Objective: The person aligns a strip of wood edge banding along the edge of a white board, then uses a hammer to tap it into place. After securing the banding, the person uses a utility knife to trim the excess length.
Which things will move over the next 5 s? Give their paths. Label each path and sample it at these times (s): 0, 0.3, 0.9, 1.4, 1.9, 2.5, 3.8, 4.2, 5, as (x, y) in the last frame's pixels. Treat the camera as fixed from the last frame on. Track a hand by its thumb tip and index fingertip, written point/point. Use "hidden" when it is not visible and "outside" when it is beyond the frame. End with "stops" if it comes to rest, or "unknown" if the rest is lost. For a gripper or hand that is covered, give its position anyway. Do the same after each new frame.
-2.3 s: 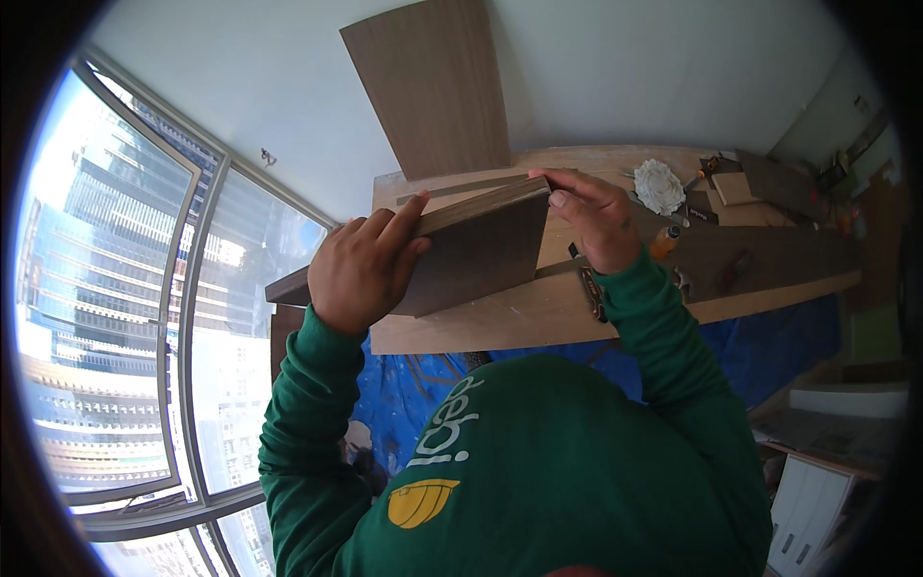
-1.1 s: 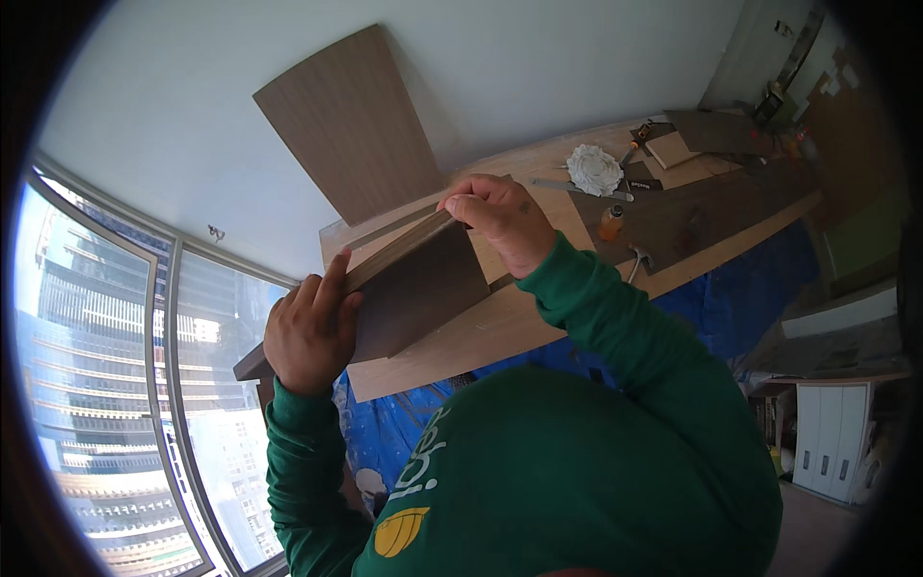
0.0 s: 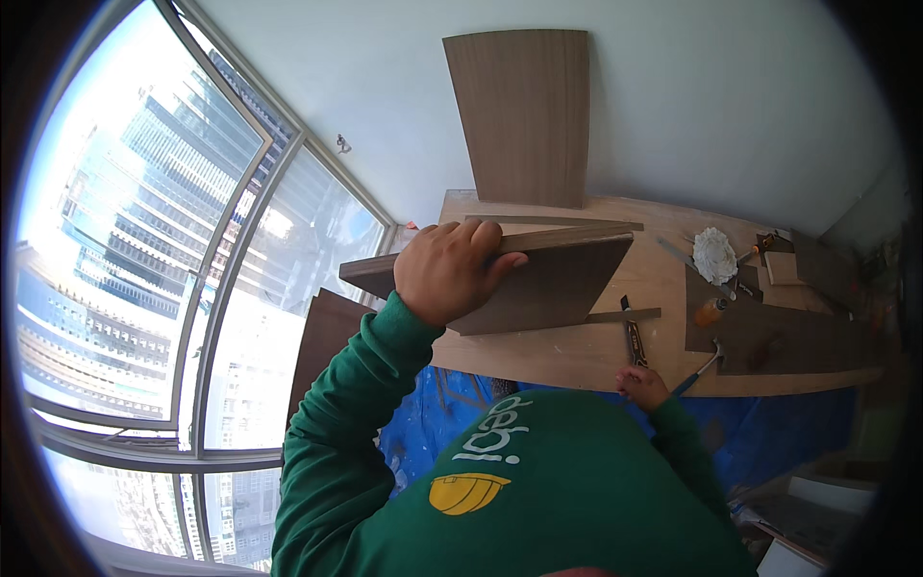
dark wood-grain board with edge banding: (512, 286) (519, 286) (543, 277) (544, 280) (544, 289) (565, 299) (634, 272) (665, 286) (622, 222)
black and orange utility knife: (633, 336) (633, 336) (633, 336) (633, 334) (633, 348) (631, 402) (600, 413) (595, 397) (597, 382)
left hand: (517, 260)/(483, 249) (519, 264)/(487, 250) (501, 258)/(477, 241) (495, 272)/(471, 248) (494, 293)/(472, 272) (525, 297)/(549, 259) (596, 236)/(595, 239) (647, 247)/(630, 259) (622, 149)/(618, 176)
right hand: (617, 379)/(616, 384) (614, 392)/(616, 397) (614, 406)/(617, 411) (625, 357)/(640, 351) (627, 366)/(642, 361) (610, 417)/(618, 420) (574, 425)/(577, 435) (571, 414)/(578, 417) (584, 387)/(584, 394)

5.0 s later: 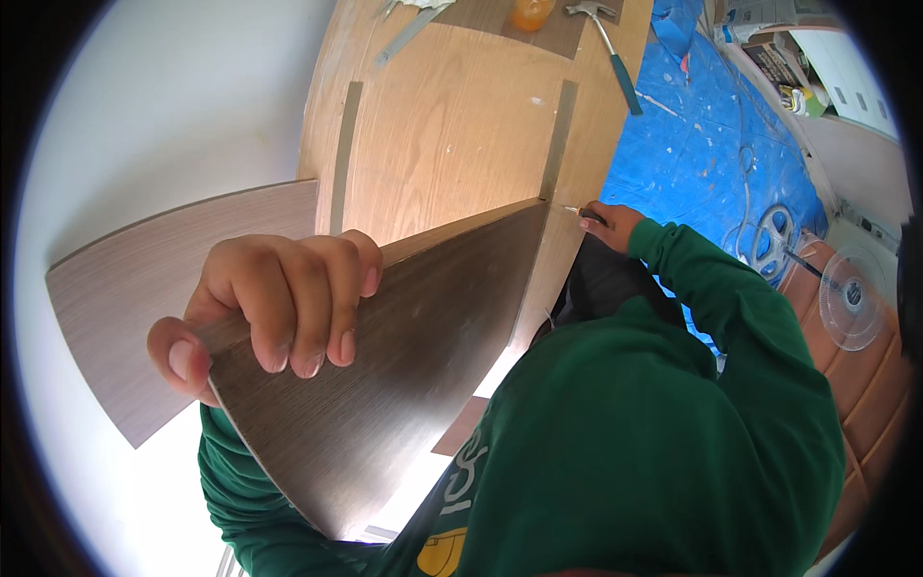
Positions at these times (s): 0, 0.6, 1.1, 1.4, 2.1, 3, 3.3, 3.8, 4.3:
dark wood-grain board with edge banding: (404, 353) (427, 234) (426, 221) (445, 214) (484, 233) (527, 234) (538, 235) stops
black and orange utility knife: (590, 215) (595, 211) (603, 216) (609, 217) (604, 219) (608, 224) (602, 222) (597, 222) (609, 224)
left hand: (188, 394)/(266, 376) (198, 396)/(274, 381) (199, 372)/(277, 348) (214, 374)/(296, 352) (275, 442)/(355, 402) (402, 514)/(456, 447) (423, 526)/(463, 450) (448, 550)/(487, 459) (439, 549)/(482, 454)
right hand: (584, 224)/(585, 215) (590, 213)/(599, 216) (600, 217)/(619, 225) (608, 219)/(625, 225) (601, 219)/(621, 227) (603, 222)/(621, 236) (599, 221)/(619, 234) (594, 218)/(615, 233) (607, 224)/(627, 236)

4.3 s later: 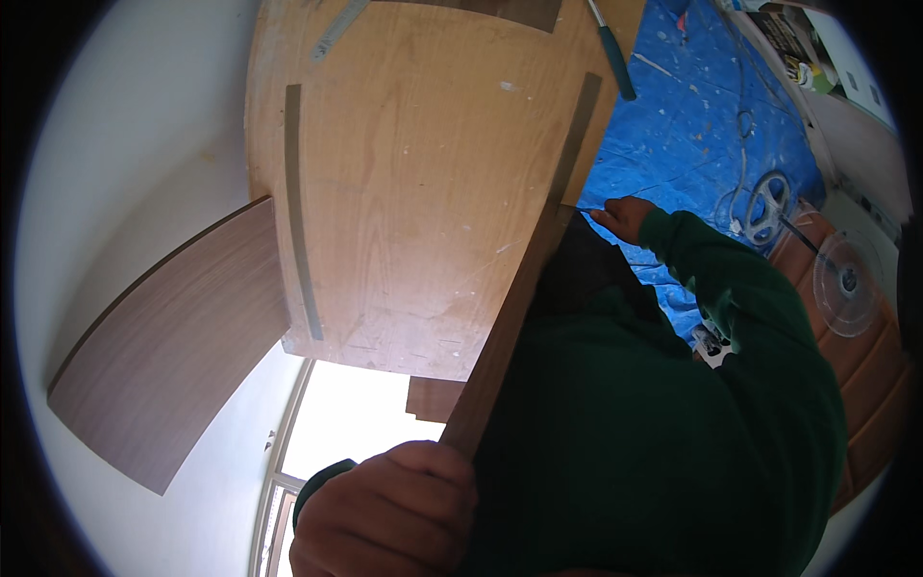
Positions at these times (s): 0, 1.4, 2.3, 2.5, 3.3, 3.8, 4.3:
black and orange utility knife: (594, 212) (581, 209) (578, 210) (580, 209) (577, 210) (598, 212) (576, 210)

